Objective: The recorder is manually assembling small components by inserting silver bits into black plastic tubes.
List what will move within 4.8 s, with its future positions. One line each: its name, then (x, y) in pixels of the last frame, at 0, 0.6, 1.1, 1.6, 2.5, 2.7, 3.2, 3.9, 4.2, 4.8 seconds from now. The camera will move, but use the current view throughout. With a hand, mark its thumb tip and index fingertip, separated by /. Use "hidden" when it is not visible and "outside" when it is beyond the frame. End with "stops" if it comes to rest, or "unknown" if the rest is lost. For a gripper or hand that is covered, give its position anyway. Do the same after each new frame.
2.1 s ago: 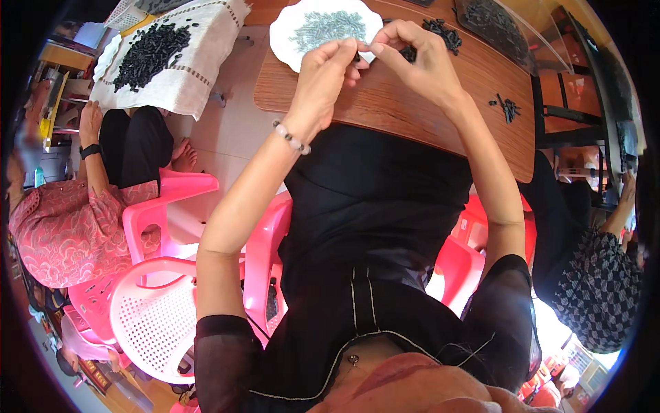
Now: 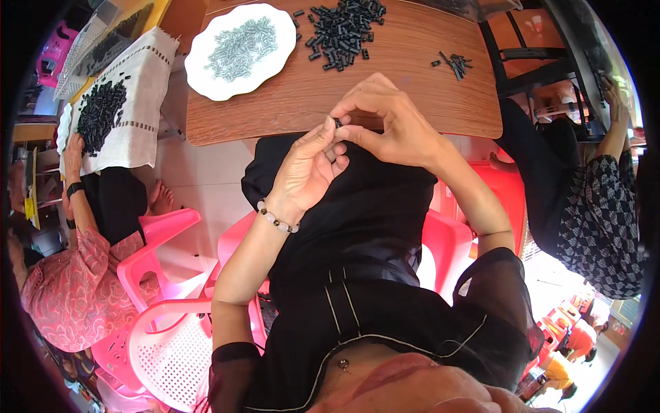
small black plastic tube: (336, 123) (327, 125) (322, 121) (309, 117) (309, 122) (310, 125) (312, 129) (320, 138) (315, 127) (326, 119)
small black plastic tube: (379, 22) (379, 22) (376, 28) (326, 122) (319, 128) (317, 132) (321, 136) (326, 143) (325, 132) (336, 119)
left hand: (325, 118)/(344, 121) (314, 122)/(333, 123) (308, 119)/(329, 119) (292, 118)/(316, 110) (298, 123)/(316, 119) (300, 131)/(318, 124) (305, 135)/(322, 129) (313, 144)/(331, 138) (303, 135)/(324, 121) (307, 128)/(329, 114)
right hand: (347, 132)/(343, 114) (380, 23)/(389, 18) (381, 32)/(381, 25) (334, 130)/(331, 115) (325, 133)/(327, 127) (321, 137)/(323, 133) (321, 141)/(314, 117) (326, 150)/(316, 130) (327, 144)/(320, 109) (337, 127)/(341, 115)

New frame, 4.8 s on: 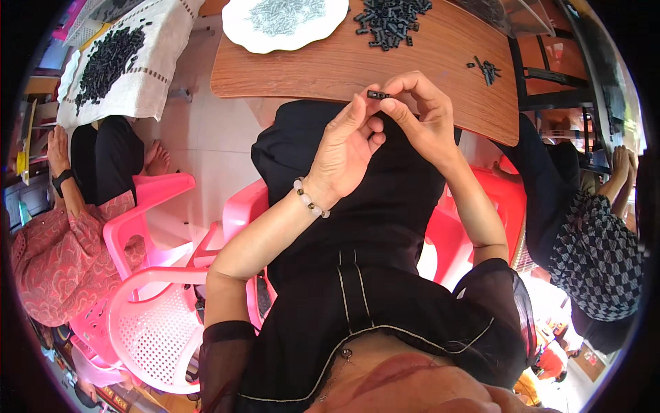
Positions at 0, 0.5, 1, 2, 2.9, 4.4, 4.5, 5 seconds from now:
small black plastic tube: hidden hidden hidden (409, 27) (372, 92) (349, 85) stops
left hand: (355, 98)/(375, 90) (356, 101)/(375, 97) (357, 102)/(371, 100) (354, 97)/(366, 90) (361, 92)/(374, 87) (340, 87)/(350, 82) (344, 90)/(353, 85) (343, 89)/(355, 88)
right hand: (383, 105)/(388, 94) outside outside (416, 30)/(411, 25) (363, 46)/(358, 40) (375, 91)/(373, 87) (377, 91)/(374, 86) (367, 79)/(371, 68)

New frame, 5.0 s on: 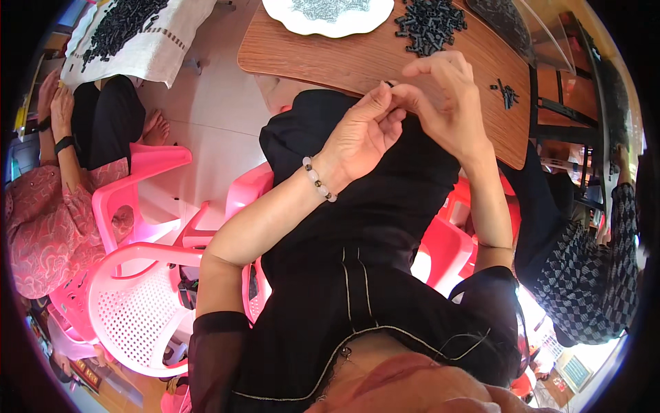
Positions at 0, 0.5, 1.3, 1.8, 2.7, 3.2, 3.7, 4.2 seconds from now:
small black plastic tube: (389, 85) (389, 92) (393, 90) (393, 84) (394, 87) (397, 89) (400, 95) (403, 103)
small black plastic tube: hidden hidden (457, 29) (440, 57) (405, 99) (406, 100) (408, 106) (411, 114)
left hand: (382, 87)/(390, 88) (381, 89)/(395, 88) (384, 86)/(398, 86) (383, 83)/(395, 80) (382, 87)/(396, 83) (386, 90)/(399, 87) (397, 98)/(410, 96) (395, 106)/(411, 105)
right hand: (408, 82)/(415, 72) (478, 45)/(478, 43) (461, 31)/(464, 28) (446, 64)/(443, 52) (410, 108)/(413, 100) (410, 113)/(413, 105) (412, 111)/(416, 109) (412, 118)/(411, 88)

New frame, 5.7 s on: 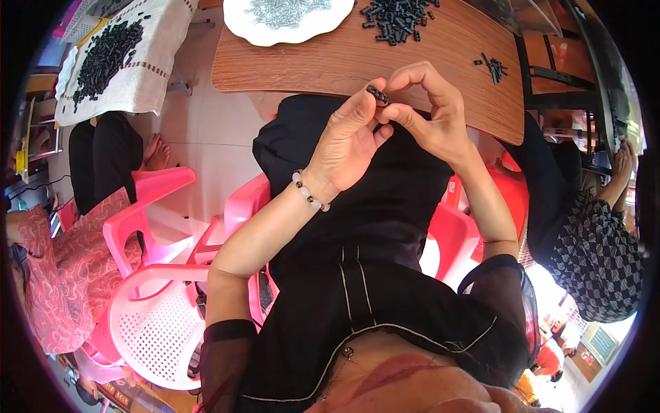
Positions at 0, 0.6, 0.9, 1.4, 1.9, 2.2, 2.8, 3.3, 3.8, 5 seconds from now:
small black plastic tube: hidden hidden hidden hidden (434, 6) (412, 24) (385, 104) (386, 104) (385, 106) (354, 84)
left hand: (362, 99)/(376, 83) (365, 93)/(382, 83) (363, 93)/(379, 85) (369, 99)/(382, 93) (365, 97)/(378, 92) (364, 95)/(380, 94) (371, 96)/(384, 99) (373, 95)/(387, 100) (373, 96)/(385, 101) (342, 83)/(354, 79)
right hand: (386, 111)/(395, 85) (484, 1)/(487, 0) outside (447, 1)/outside (439, 7)/outside (421, 28)/(411, 12) (396, 94)/(375, 69) (322, 9)/(319, 5) (316, 9)/(317, 7) (376, 92)/(381, 85)

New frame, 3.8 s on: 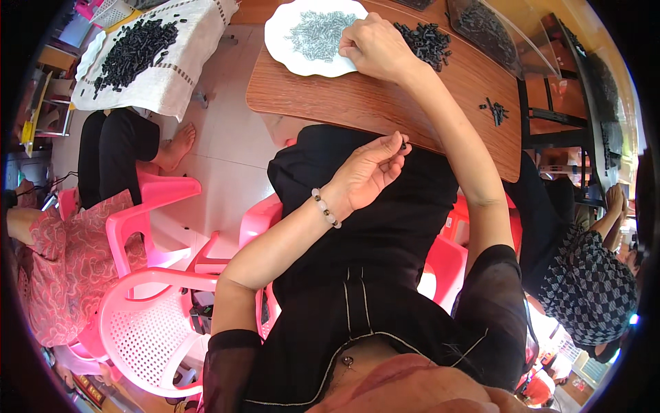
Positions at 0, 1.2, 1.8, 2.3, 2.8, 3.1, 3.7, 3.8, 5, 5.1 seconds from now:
small black plastic tube: (403, 146) (379, 123) (381, 127) (390, 135) (388, 135) (385, 130) (387, 134) (388, 135) (396, 144) (397, 148)
small black plastic tube: hidden hidden hidden (448, 57) (446, 62) (422, 105) (398, 145) (399, 146) (401, 154) (400, 159)
left hand: (394, 135)/(403, 140) (369, 121)/(378, 119) (371, 124)/(381, 125) (378, 133)/(389, 132) (378, 129)/(391, 132) (373, 125)/(387, 126) (374, 132)/(387, 129) (375, 133)/(387, 130) (386, 140)/(402, 141) (386, 140)/(402, 144)
right hand: (349, 46)/(350, 45) (399, 133)/(404, 127) (398, 122)/(405, 114) (454, 63)/(458, 61) (451, 68)/(450, 61) (428, 110)/(425, 100) (402, 155)/(405, 144) (402, 157)/(406, 147) (402, 166)/(409, 163) (402, 168)/(409, 165)

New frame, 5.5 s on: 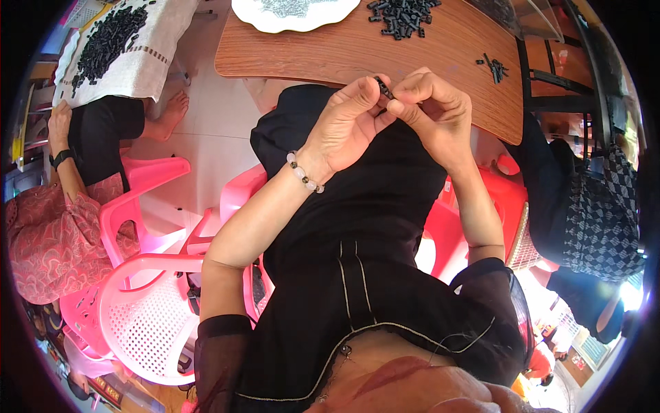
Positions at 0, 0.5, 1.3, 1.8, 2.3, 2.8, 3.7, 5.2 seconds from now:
small black plastic tube: (381, 84) (383, 91) (379, 86) (381, 86) (381, 91) (383, 90) (388, 107) (387, 110)
small black plastic tube: (389, 94) (393, 102) (391, 96) (393, 95) (392, 101) (391, 100) (397, 116) (392, 118)
left hand: (367, 81)/(384, 81) (378, 94)/(388, 88) (367, 86)/(384, 81) (370, 87)/(385, 82) (378, 95)/(386, 88) (373, 89)/(388, 85) (377, 111)/(393, 112) (379, 112)/(394, 113)
right hand: (391, 106)/(400, 103) (393, 116)/(405, 112) (398, 108)/(401, 99) (403, 101)/(399, 92) (397, 107)/(398, 100) (398, 105)/(399, 96) (401, 124)/(382, 99) (398, 119)/(381, 102)

